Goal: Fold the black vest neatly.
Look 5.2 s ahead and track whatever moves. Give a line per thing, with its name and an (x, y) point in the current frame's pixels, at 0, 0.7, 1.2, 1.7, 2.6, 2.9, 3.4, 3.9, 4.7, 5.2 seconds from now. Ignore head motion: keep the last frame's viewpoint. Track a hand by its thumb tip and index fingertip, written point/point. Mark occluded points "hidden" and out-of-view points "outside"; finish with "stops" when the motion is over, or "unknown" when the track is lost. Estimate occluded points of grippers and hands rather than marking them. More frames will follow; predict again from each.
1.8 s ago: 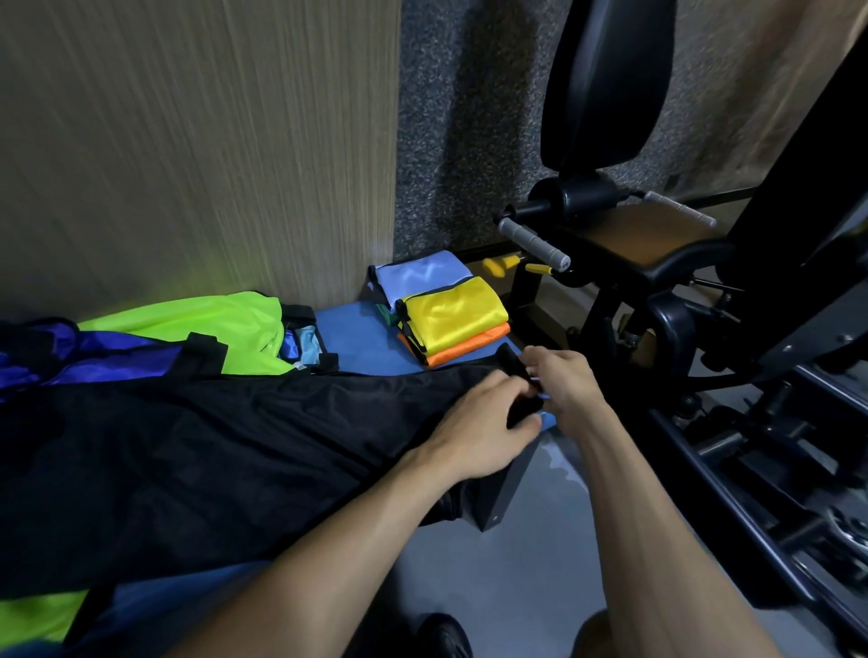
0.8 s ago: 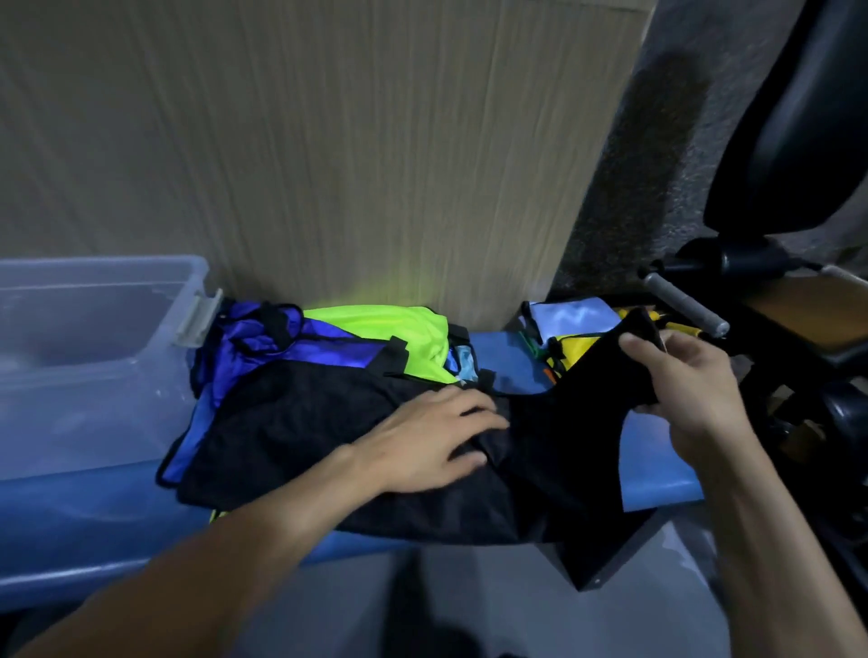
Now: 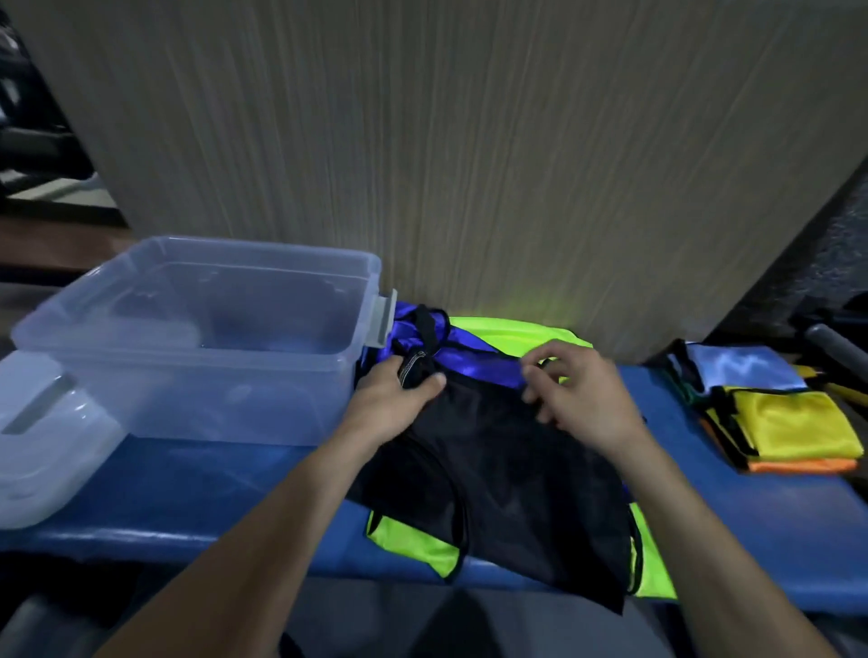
left hand: (444, 368)/(423, 383) (408, 348)/(406, 378) (448, 360)/(445, 339) (480, 382)/(480, 383) (465, 382)/(461, 385) (462, 365)/(475, 368) (441, 362)/(452, 341) (484, 530)/(446, 532) (473, 499)/(440, 521) (530, 510)/(512, 429)
right hand: (526, 370)/(524, 375) (583, 391)/(587, 409) (556, 404)/(576, 399) (543, 425)/(553, 417) (582, 436)/(583, 435) (579, 433)/(599, 425) (566, 405)/(578, 413) (577, 417)/(597, 412) (588, 457)/(625, 493) (595, 451)/(624, 487)

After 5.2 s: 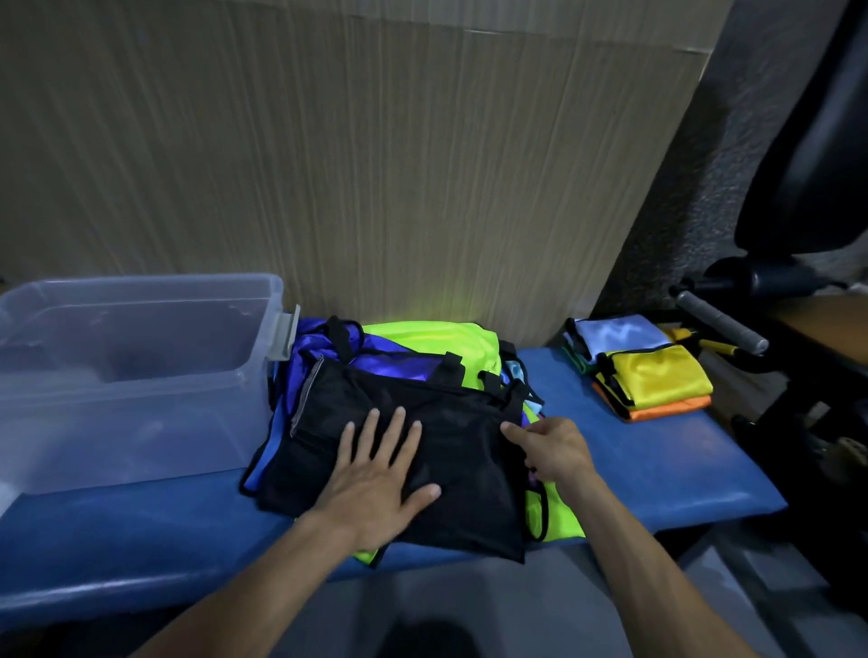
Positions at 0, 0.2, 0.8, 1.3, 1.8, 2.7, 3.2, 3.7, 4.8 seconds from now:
black vest: (427, 448) (442, 445) (470, 445) (450, 456) (380, 416) (374, 439) (368, 427) (424, 430) (408, 428)
left hand: (441, 484)/(423, 418) (451, 461)/(435, 400) (481, 471)/(464, 402) (445, 415)/(447, 392) (339, 413)/(350, 417) (350, 507)/(365, 477) (367, 509)/(366, 455) (363, 345)/(376, 343) (405, 479)/(416, 464)
right hand: (500, 424)/(526, 451) (493, 424)/(523, 451) (520, 411)/(515, 414) (495, 412)/(493, 393) (318, 454)/(335, 406) (421, 549)/(389, 499) (387, 469)/(382, 461) (473, 307)/(471, 329) (444, 541)/(447, 537)

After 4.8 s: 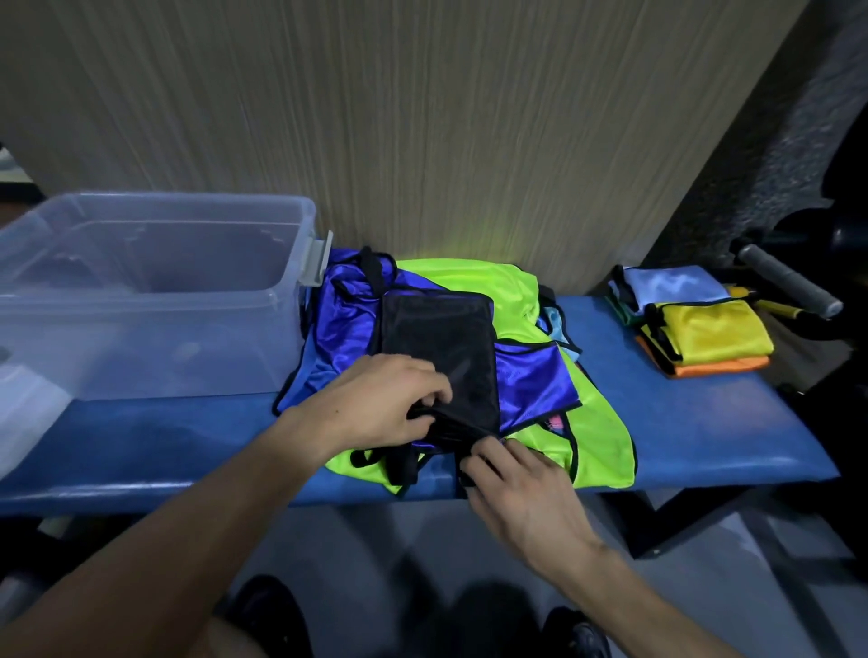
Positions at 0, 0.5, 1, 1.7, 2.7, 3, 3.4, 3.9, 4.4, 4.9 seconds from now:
black vest: (441, 364) (428, 373) (426, 367) (426, 371) (421, 385) (422, 379) (423, 377) (422, 371) (422, 367) (415, 369)
left hand: (435, 414)/(447, 400) (388, 400)/(406, 400) (437, 446)/(469, 406) (445, 453)/(459, 440) (397, 458)/(391, 455) (419, 504)/(396, 472) (400, 463)/(398, 451) (410, 402)/(384, 406) (399, 399)/(380, 415) (392, 403)/(379, 394)
right hand: (472, 476)/(475, 473) (465, 482)/(466, 470) (481, 485)/(462, 462) (465, 420)/(477, 412) (430, 469)/(437, 417) (425, 471)/(442, 427) (413, 461)/(427, 410) (413, 460)/(424, 420) (440, 456)/(422, 416) (464, 455)/(429, 402)

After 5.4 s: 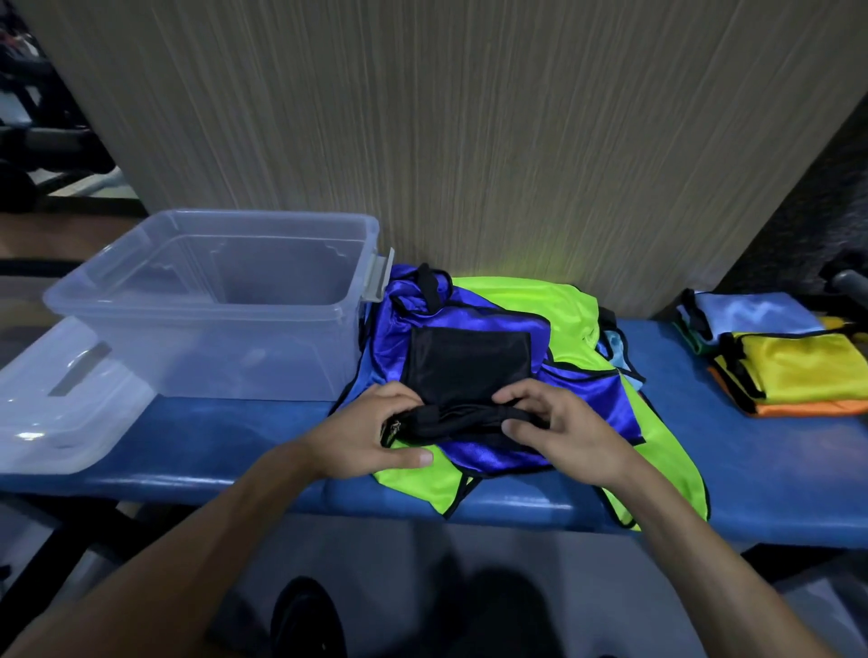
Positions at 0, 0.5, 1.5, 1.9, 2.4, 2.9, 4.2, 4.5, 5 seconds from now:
black vest: (465, 388) (491, 426) (493, 416) (492, 413) (494, 411) (494, 412) (482, 396) (501, 406) (505, 418)
left hand: (433, 458)/(433, 420) (459, 440)/(446, 448) (459, 398)/(418, 415) (467, 389)/(427, 410) (479, 407)/(473, 390) (479, 388)/(479, 376) (454, 357)/(452, 368) (454, 362)/(453, 375) (448, 373)/(451, 387)
right hand: (502, 425)/(495, 403) (532, 422)/(522, 419) (530, 391)/(528, 388) (537, 396)/(551, 378) (520, 404)/(521, 392) (512, 406)/(523, 395) (510, 376)/(526, 372) (541, 380)/(560, 392) (527, 391)/(548, 417)

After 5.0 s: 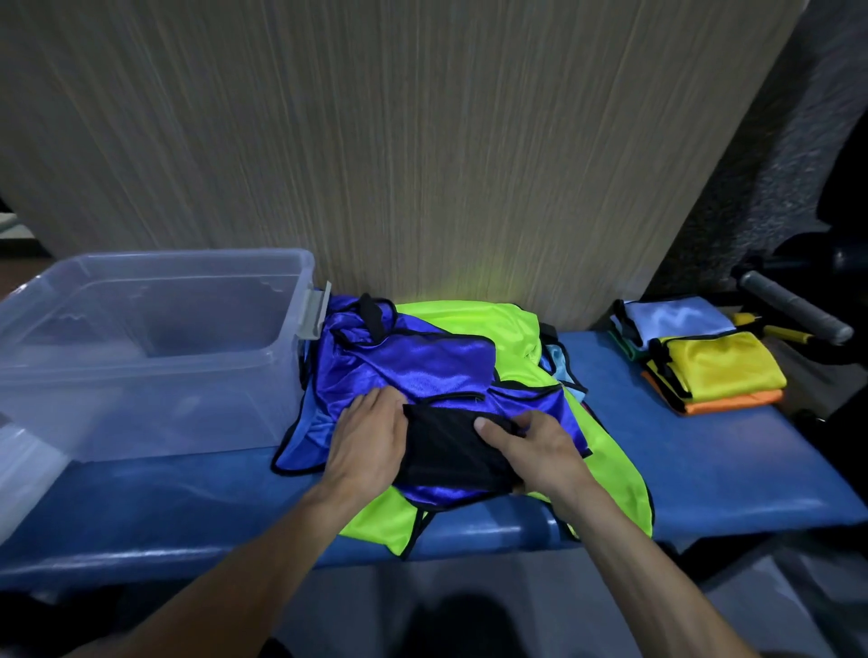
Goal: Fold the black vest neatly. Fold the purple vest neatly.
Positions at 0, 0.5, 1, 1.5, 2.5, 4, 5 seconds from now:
black vest: (450, 448) (502, 432) (728, 415) (818, 431) (785, 444) stops
purple vest: (414, 373) (414, 373) (414, 373) (414, 373) (440, 405) (475, 400) (495, 440)
left hand: (393, 405)/(399, 418) (425, 415)/(450, 379) (597, 404)/(608, 380) (769, 459)/(768, 433) (427, 517)/(431, 456) (455, 322)/(469, 327) (410, 394)/(430, 392)
right hand: (472, 416)/(496, 438) (470, 403)/(500, 416) (673, 377)/(686, 377) (804, 409)/(813, 429) (512, 484)/(502, 424) (488, 375)/(492, 368) (518, 435)/(504, 423)

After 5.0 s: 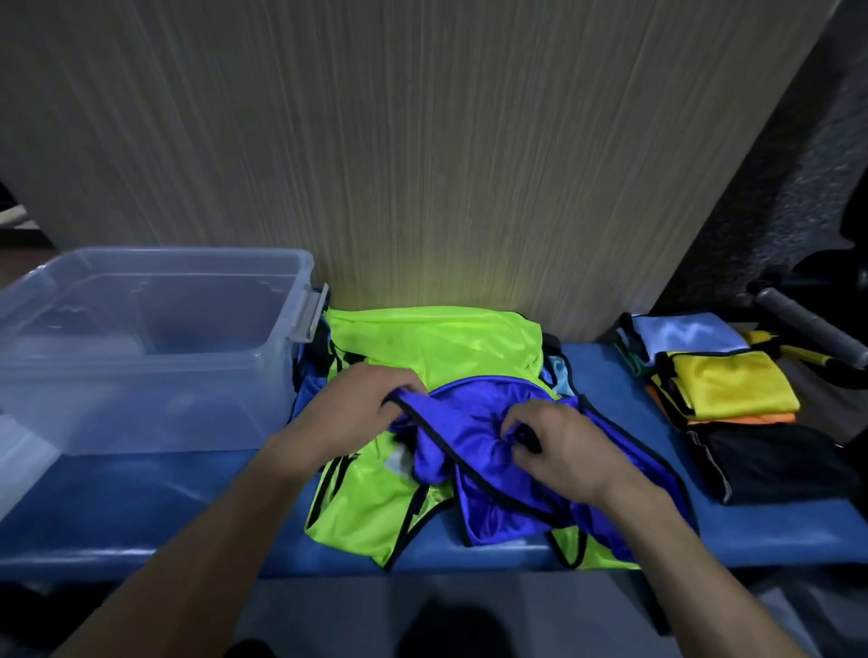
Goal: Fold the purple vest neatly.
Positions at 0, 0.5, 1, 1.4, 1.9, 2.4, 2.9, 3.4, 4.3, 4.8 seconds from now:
purple vest: (488, 454) (457, 480) (493, 487) (514, 464) (455, 389) (404, 423) (406, 447) (392, 445) (283, 340) (350, 365)
left hand: (403, 402)/(424, 401) (449, 364)/(450, 396) (399, 439)/(414, 426) (377, 471)/(401, 412) outside (282, 136)/(285, 71) (269, 201)/(291, 184) (230, 193)/(252, 181) outside outside
right hand: (513, 450)/(499, 436) (445, 421)/(456, 393) (537, 386)/(512, 370) (562, 307)/(539, 303) (518, 185)/(498, 165) (355, 116)/(356, 134) (378, 230)/(377, 208) (343, 146)/(354, 166) (502, 170)/(570, 266) outside

